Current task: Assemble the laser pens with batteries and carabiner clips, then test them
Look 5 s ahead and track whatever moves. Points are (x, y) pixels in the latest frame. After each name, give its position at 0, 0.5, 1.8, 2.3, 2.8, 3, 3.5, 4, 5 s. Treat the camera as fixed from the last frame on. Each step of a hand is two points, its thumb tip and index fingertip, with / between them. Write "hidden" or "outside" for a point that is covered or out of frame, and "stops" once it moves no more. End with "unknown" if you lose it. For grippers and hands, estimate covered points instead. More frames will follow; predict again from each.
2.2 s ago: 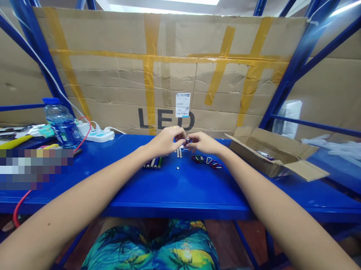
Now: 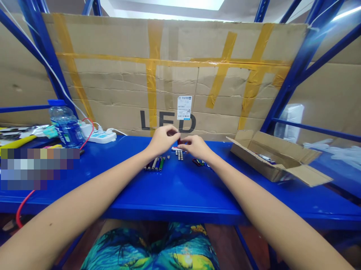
red laser pen: (179, 140) (170, 128) (180, 138) (181, 138) (183, 138) stops
left hand: (180, 134)/(179, 135) (173, 127)/(175, 126) (184, 140)/(184, 141) (182, 139)/(183, 143) (183, 138)/(184, 143) (183, 142)/(182, 147) (183, 140)/(182, 146) (181, 141)/(183, 143) (183, 142)/(183, 146)
right hand: (178, 146)/(177, 147) (175, 153)/(172, 156) (183, 136)/(186, 144) (190, 140)/(186, 144) (189, 139)/(190, 146) (189, 141)/(192, 147) (189, 140)/(191, 146) (188, 141)/(192, 147) (190, 141)/(193, 148)

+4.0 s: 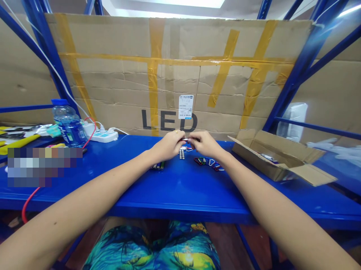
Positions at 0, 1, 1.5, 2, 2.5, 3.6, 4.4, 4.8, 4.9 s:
red laser pen: (184, 140) (185, 140) (185, 140) (186, 139) (176, 131) (183, 143) (181, 137) stops
blue carabiner clip: hidden hidden hidden hidden (197, 158) (190, 146) (189, 140) stops
left hand: (183, 140)/(184, 142) (184, 141)/(184, 145) (186, 140)/(186, 143) (187, 142)/(188, 145) (177, 132)/(178, 133) (184, 144)/(188, 144) (182, 138)/(184, 139) stops
right hand: (190, 140)/(193, 147) (191, 140)/(195, 147) (191, 140)/(194, 146) (191, 144)/(195, 144) (196, 160)/(199, 159) (189, 145)/(192, 146) (190, 141)/(194, 142) stops

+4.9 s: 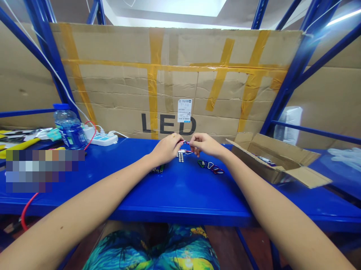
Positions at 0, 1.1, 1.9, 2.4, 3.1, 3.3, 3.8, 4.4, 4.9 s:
red laser pen: (180, 141) (179, 143) (181, 142) (181, 142) (180, 143) (179, 140) (181, 143) (185, 142) (183, 151)
left hand: (182, 143)/(184, 143) (181, 144)/(180, 148) (182, 144)/(184, 143) (181, 145)/(184, 144) (181, 145)/(183, 143) (178, 142)/(180, 141) (182, 146)/(185, 142) (166, 122)/(179, 132) (163, 121)/(181, 132)
right hand: (188, 144)/(193, 145) (187, 146)/(191, 145) (187, 144)/(191, 145) (187, 145)/(190, 147) (190, 145)/(191, 146) (190, 142)/(191, 144) (183, 146)/(186, 151) (181, 148)/(185, 148) (179, 156)/(179, 158)

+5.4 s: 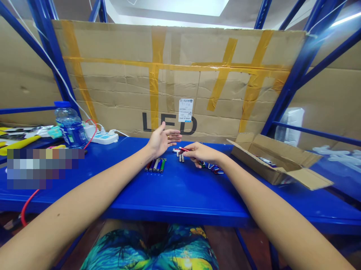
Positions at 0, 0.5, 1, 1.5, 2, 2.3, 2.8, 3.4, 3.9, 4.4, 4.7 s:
red laser pen: (185, 149) (185, 150) (185, 149) (185, 150) (185, 150) (185, 149) (186, 148) (186, 148) (184, 144) (181, 141) (180, 142)
left hand: (166, 121)/(184, 133) (166, 121)/(181, 133) (167, 121)/(181, 134) (167, 122)/(182, 133) (166, 122)/(183, 135) (168, 122)/(182, 135) (167, 122)/(182, 135) (168, 122)/(182, 135) (186, 146)/(189, 145) (178, 140)/(180, 141) (178, 143)/(180, 143)
right hand: (181, 154)/(183, 157) (181, 155)/(183, 158) (182, 154)/(181, 157) (182, 154)/(181, 158) (182, 155)/(182, 158) (182, 154)/(180, 156) (182, 152)/(179, 154) (183, 152)/(180, 154) (184, 147)/(189, 147) (189, 142)/(186, 142) (188, 144)/(186, 145)

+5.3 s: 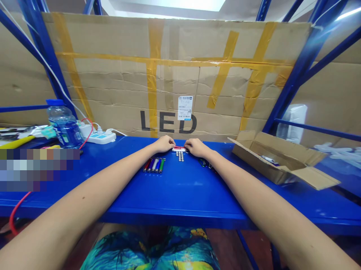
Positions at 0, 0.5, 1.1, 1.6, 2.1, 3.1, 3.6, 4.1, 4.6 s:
green laser pen: (161, 165) (161, 165) (161, 165) (163, 163) (192, 151) (190, 146) stops
left hand: (174, 146)/(176, 148) (174, 147)/(176, 149) (164, 154)/(165, 156) (163, 158)/(164, 159) (174, 153)/(177, 155) (177, 159)/(179, 161) (174, 159)/(176, 162) (183, 143)/(185, 143) (182, 146)/(186, 147)
right hand: (186, 145)/(184, 149) (185, 147)/(183, 149) (173, 156)/(166, 159) (165, 169)/(167, 173) (196, 158)/(185, 148) (192, 151)/(191, 150) (189, 150)/(188, 150) (185, 150)/(181, 150) (187, 150)/(185, 150)

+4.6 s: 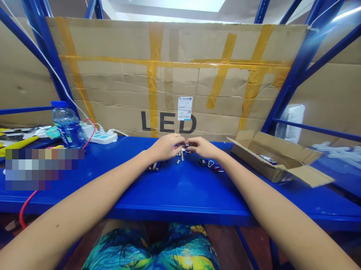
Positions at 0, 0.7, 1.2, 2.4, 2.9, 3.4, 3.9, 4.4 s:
left hand: (182, 146)/(186, 146) (177, 156)/(181, 160) (176, 158)/(181, 164) (184, 143)/(186, 145) (180, 155)/(183, 157) (177, 163)/(179, 165) (183, 143)/(186, 144) (183, 141)/(184, 137)

